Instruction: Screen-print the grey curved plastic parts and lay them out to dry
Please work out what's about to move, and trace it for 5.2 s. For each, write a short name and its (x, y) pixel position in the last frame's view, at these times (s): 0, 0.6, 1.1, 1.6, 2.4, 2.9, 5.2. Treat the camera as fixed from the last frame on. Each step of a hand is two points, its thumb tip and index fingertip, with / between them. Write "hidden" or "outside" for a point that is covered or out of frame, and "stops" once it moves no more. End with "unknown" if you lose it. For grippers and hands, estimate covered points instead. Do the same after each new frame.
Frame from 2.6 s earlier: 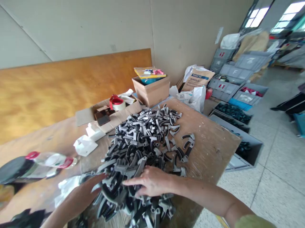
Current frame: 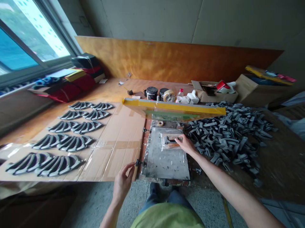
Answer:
screen-printing frame with green mesh: (174, 112) (168, 114) (163, 155) (164, 154) (163, 154) (164, 154) (177, 112)
small squeegee: hidden hidden (171, 123) (172, 131) (169, 135) (169, 123) hidden
grey curved plastic part: (173, 139) (173, 140) hidden hidden hidden hidden (127, 153)
left hand: (134, 167)/(136, 165) (131, 107)/(139, 113) (144, 153)/(141, 147) (144, 153)/(142, 148) (144, 154)/(141, 149) (143, 152)/(140, 145) unknown
right hand: (175, 139)/(178, 138) (167, 146)/(165, 138) (173, 126)/(171, 117) (173, 128)/(173, 127) (171, 138)/(167, 138) (168, 126)/(164, 115) (184, 142)/(185, 142)

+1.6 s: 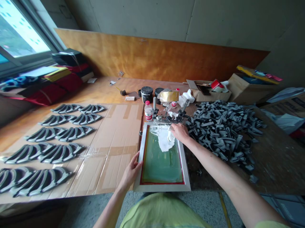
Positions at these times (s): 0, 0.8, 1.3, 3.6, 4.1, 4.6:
screen-printing frame with green mesh: (163, 157) (162, 157) (163, 158) (175, 113) (173, 115) (163, 157)
small squeegee: (171, 133) (167, 138) (167, 125) hidden hidden (167, 124)
grey curved plastic part: hidden hidden hidden (185, 142) (168, 143) hidden
right hand: (171, 130)/(171, 129) (170, 141)/(166, 142) (166, 128)/(162, 117) (184, 144)/(184, 144) (167, 148)/(163, 141) (181, 128)/(180, 121)

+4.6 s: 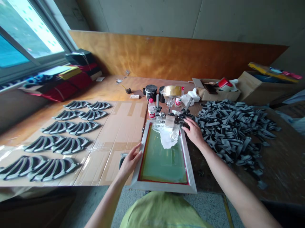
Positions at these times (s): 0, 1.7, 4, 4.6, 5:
screen-printing frame with green mesh: (164, 155) (174, 128) (165, 107) (165, 107) (167, 154)
grey curved plastic part: hidden (173, 141) (113, 163) (114, 163) (115, 162)
left hand: (142, 151)/(141, 146) (132, 121)/(140, 122) (118, 160)/(120, 161) (124, 116)/(132, 117) (135, 140)/(140, 141)

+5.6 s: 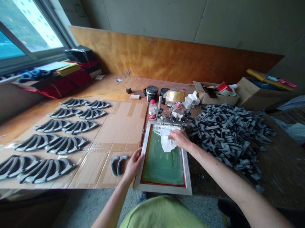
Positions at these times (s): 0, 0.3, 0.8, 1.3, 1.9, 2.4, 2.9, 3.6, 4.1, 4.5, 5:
screen-printing frame with green mesh: (164, 158) (163, 157) (165, 159) (177, 134) (179, 115) (179, 115) (179, 115) (173, 146) (165, 158) stops
small squeegee: (171, 136) (176, 143) (173, 138) (175, 118) (175, 118) (175, 118) (175, 118) (175, 118) (173, 131) (176, 143) (172, 133)
grey curved plastic part: hidden hidden hidden (176, 146) (142, 159) (108, 165) hidden hidden (107, 166) stops
grey curved plastic part: hidden hidden hidden hidden hidden (223, 152) (190, 142) hidden hidden hidden hidden
left hand: (144, 154)/(142, 149) (144, 154)/(143, 150) (144, 153)/(142, 149) (135, 123)/(144, 126) (141, 157)/(144, 164) (113, 168)/(111, 171) (123, 140)/(124, 144) (135, 133)/(142, 137) (144, 156)/(142, 150) stops
right hand: (173, 138)/(171, 139) (178, 144)/(175, 147) (173, 140)/(169, 136) unknown

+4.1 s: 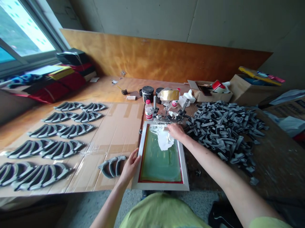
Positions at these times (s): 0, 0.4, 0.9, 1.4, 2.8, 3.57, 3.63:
screen-printing frame with green mesh: (162, 156) (161, 155) (161, 157) (169, 120) (162, 112) (163, 151) (163, 156)
small squeegee: (168, 129) (172, 141) (168, 132) hidden hidden (171, 118) (171, 118)
grey curved plastic part: hidden hidden hidden (174, 142) (105, 173) stops
left hand: (141, 156)/(139, 150) (141, 156)/(139, 151) (140, 155)/(138, 150) (128, 116)/(138, 120) (108, 150)/(110, 156) (133, 140)/(138, 141) (137, 148)/(139, 145)
right hand: (170, 132)/(168, 131) (176, 143)/(172, 145) (169, 136)/(164, 130) (178, 136)/(178, 132) (181, 142)/(180, 138) (183, 134)/(180, 132) (184, 129)/(181, 126)

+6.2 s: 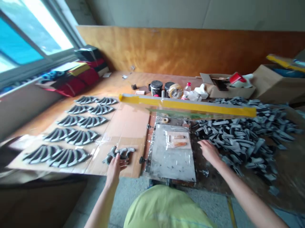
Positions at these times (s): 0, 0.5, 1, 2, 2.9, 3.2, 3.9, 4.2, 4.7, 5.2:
screen-printing frame with green mesh: (183, 110) (183, 110) (183, 110) (183, 110) hidden hidden (171, 142) (167, 152) stops
small squeegee: (176, 112) (176, 112) (176, 112) (176, 112) (176, 112) (176, 112) (176, 112) (174, 119) (176, 129) (174, 134)
grey curved plastic part: (129, 153) (129, 153) (127, 156) (132, 113) (131, 99) stops
grey curved plastic part: (122, 154) (122, 154) (122, 157) (130, 113) (128, 99) stops
grey curved plastic part: (117, 154) (117, 154) (115, 159) (125, 111) (124, 99) stops
grey curved plastic part: (109, 158) (109, 158) (108, 162) (119, 109) (120, 98) (121, 100) stops
grey curved plastic part: (114, 154) (107, 160) (101, 166) (117, 111) (116, 99) stops
grey curved plastic part: hidden (207, 145) (178, 137) hidden hidden hidden hidden hidden hidden hidden
right hand: (201, 148)/(195, 146) (209, 147)/(207, 146) (177, 141)/(175, 141) unknown

